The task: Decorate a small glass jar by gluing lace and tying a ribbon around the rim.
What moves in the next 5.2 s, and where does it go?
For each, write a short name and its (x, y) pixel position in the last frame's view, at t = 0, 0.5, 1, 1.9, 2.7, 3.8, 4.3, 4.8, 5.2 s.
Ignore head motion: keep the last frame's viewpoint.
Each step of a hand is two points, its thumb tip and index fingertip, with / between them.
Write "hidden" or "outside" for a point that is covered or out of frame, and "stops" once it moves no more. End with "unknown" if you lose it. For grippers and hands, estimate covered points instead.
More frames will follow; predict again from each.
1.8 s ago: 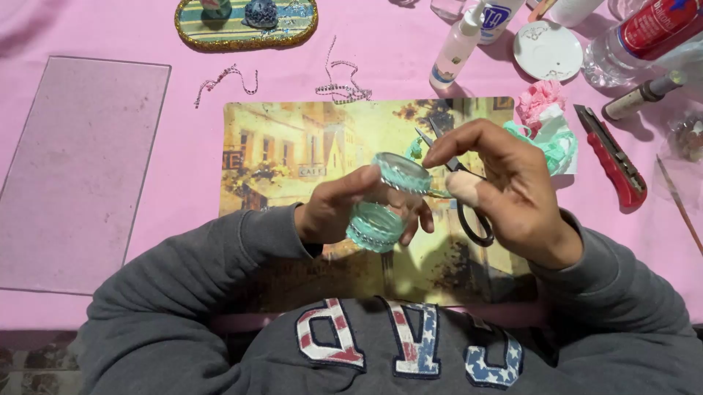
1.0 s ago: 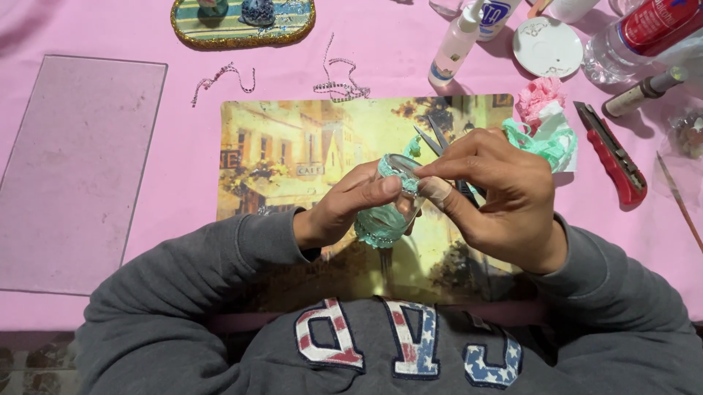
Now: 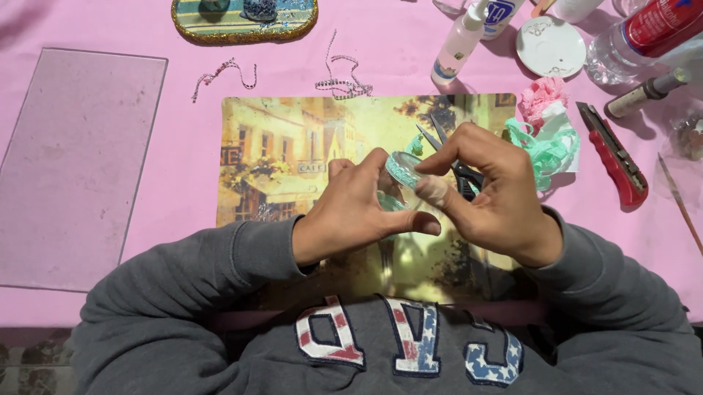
small glass jar with green lace trim: (400, 184) (402, 189) (404, 191) (372, 137) (387, 174) (411, 142) (413, 155) (389, 145) (382, 135)
silver rhinestone chain: (404, 183) (404, 178) (416, 182) (385, 130) (399, 160) (396, 171) (425, 152) (406, 142) (396, 137)
left hand: (437, 232)/(395, 184) (436, 234)/(390, 191) (432, 225)/(394, 194) (394, 188)/(367, 139) (418, 200)/(414, 182) (380, 127)/(367, 87) (424, 191)/(387, 103) (394, 182)/(381, 114) (410, 168)/(369, 135)
right hand: (418, 180)/(421, 174) (503, 230)/(436, 173) (529, 280)/(460, 217) (632, 287)/(549, 186) (387, 207)/(355, 130) (427, 165)/(399, 121) (406, 186)/(404, 133) (499, 149)/(429, 101) (459, 119)/(436, 129)

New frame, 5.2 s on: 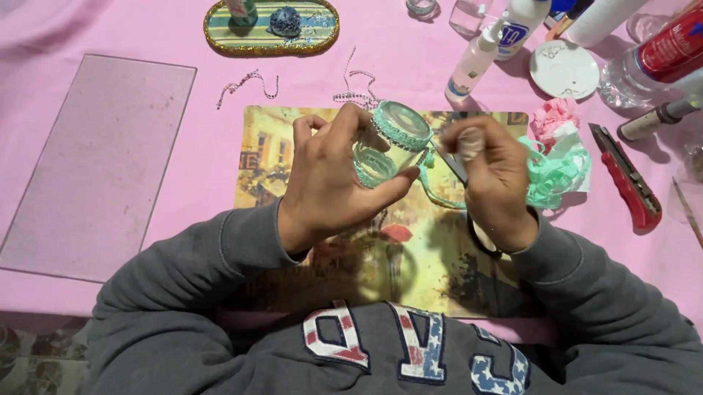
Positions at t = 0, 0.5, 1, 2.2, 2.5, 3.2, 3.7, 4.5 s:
small glass jar with green lace trim: (390, 144) (389, 149) (402, 164) (406, 183) (413, 184) (418, 184) stops
silver rhinestone chain: (404, 146) (409, 153) (425, 163) (424, 175) (432, 170) stops
left hand: (416, 176)/(377, 143) (410, 169)/(393, 142) (422, 182)/(415, 151) (431, 203)/(435, 186) (433, 197)/(441, 192) (428, 195)/(442, 178) (425, 195)/(437, 183) (422, 190)/(432, 183)
right hand: (466, 129)/(443, 139) (443, 171)/(437, 167) (455, 163)/(453, 178) (452, 172)/(454, 188) (467, 167)/(464, 182) (458, 173)/(474, 191) (452, 171)/(470, 191) (459, 170)/(470, 188)

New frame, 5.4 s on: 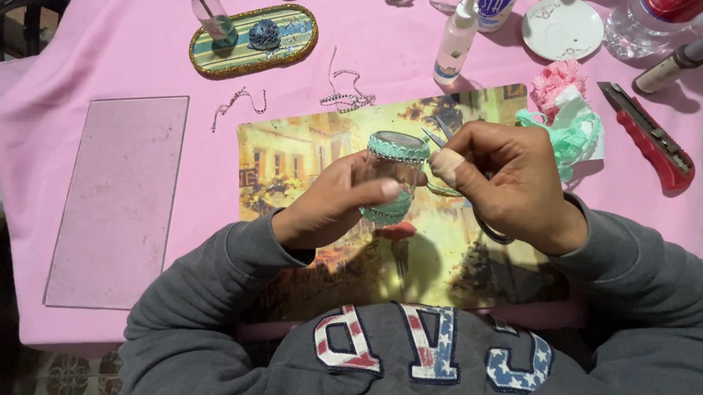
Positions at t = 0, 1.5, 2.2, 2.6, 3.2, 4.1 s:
small glass jar with green lace trim: (392, 177) (391, 188) (385, 185) (388, 191) stops
silver rhinestone chain: (409, 161) (402, 180) (399, 179) (401, 183) (404, 182) (406, 186)
left hand: (400, 188)/(416, 172) (400, 214)/(412, 160) (406, 212)/(399, 163) (404, 223)/(401, 169) (411, 222)/(405, 172) (406, 225)/(407, 173)
right hand: (433, 159)/(446, 177) (422, 194)/(430, 194) (417, 180)/(428, 195) (419, 182)/(427, 191) (425, 182)/(436, 198) (426, 184)/(436, 199)

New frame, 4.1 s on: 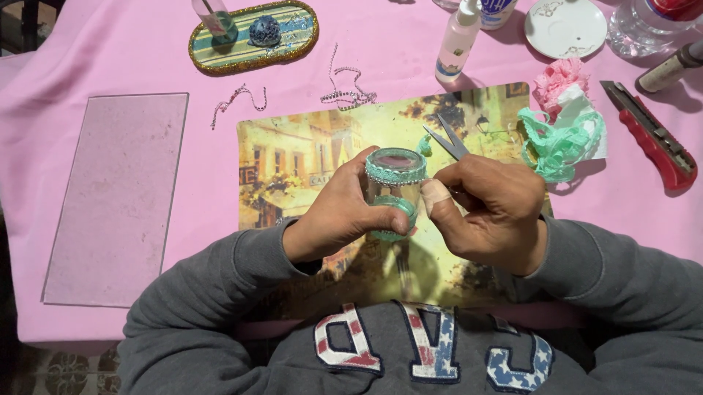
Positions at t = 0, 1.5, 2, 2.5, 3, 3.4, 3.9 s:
left hand: (408, 224)/(409, 168) (401, 210)/(397, 151) (404, 221)/(398, 153) (404, 223)/(402, 167) (400, 217)/(406, 161) stops
right hand: (429, 182)/(439, 197) (425, 185)/(437, 182) (438, 173)/(450, 191) (434, 174)/(451, 201) (438, 172)/(448, 170) (435, 176)/(447, 193) (437, 175)/(446, 183)

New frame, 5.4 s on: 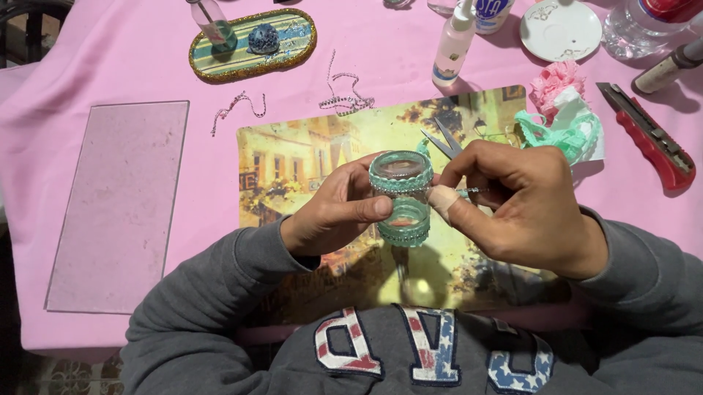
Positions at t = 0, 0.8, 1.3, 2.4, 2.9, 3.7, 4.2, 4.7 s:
small glass jar with green lace trim: (402, 197) (397, 196) (392, 196) (323, 167) (345, 174) (386, 193) (391, 198) (403, 211)
black-handled scissors: (446, 140) (446, 140) (446, 140) (452, 161) (464, 186) (466, 294) (447, 261) (449, 253)
silver rhinestone chain: (417, 192) (414, 189) (411, 195) (360, 188) (378, 203) (410, 180) (411, 181) (412, 194)
left hand: (389, 208)/(421, 169) (406, 202)/(413, 156) (404, 201)/(411, 152) (360, 204)/(318, 96) (372, 198)/(338, 109) (409, 216)/(376, 122) (401, 206)/(382, 133) (417, 221)/(388, 148)
right hand: (431, 192)/(447, 195) (416, 185)/(432, 194) (423, 196)/(432, 203) (469, 175)/(475, 179) (503, 213)/(474, 176) (444, 354)/(455, 284) (429, 313)/(445, 259) (425, 286)/(451, 250)

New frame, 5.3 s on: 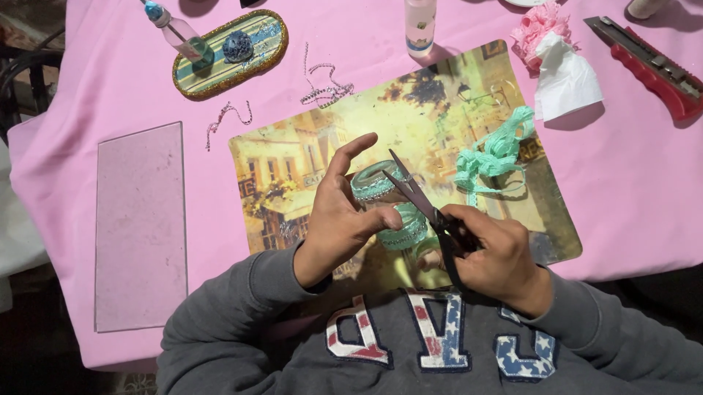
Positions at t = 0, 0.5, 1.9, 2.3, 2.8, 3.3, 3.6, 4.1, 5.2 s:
small glass jar with green lace trim: (390, 204) (393, 208) (395, 212) (398, 210) (399, 212) (398, 210) (401, 212) (382, 199) (360, 161)
black-handled scissors: (436, 219) (432, 215) (432, 216) (433, 215) (435, 217) (447, 204) (471, 183) (459, 169) (444, 243)
silver rhinestone chain: (383, 194) (390, 196) (392, 199) (390, 200) (391, 202) (398, 196) (399, 196) (387, 202) (346, 160)
left hand: (405, 214)/(374, 139) (408, 216)/(380, 144) (411, 219)/(386, 147) (417, 220)/(390, 147) (415, 223)/(391, 149) (414, 221)/(388, 145) (400, 221)/(401, 146) (388, 251)/(380, 132) (333, 200)/(304, 175)
right hand: (427, 248)/(442, 211) (422, 254)/(432, 215) (422, 253)/(430, 217) (422, 248)/(438, 214) (430, 244)/(443, 213) (426, 249)/(442, 221) (451, 235)/(473, 195) (481, 190)/(468, 154) (367, 190)/(373, 151)

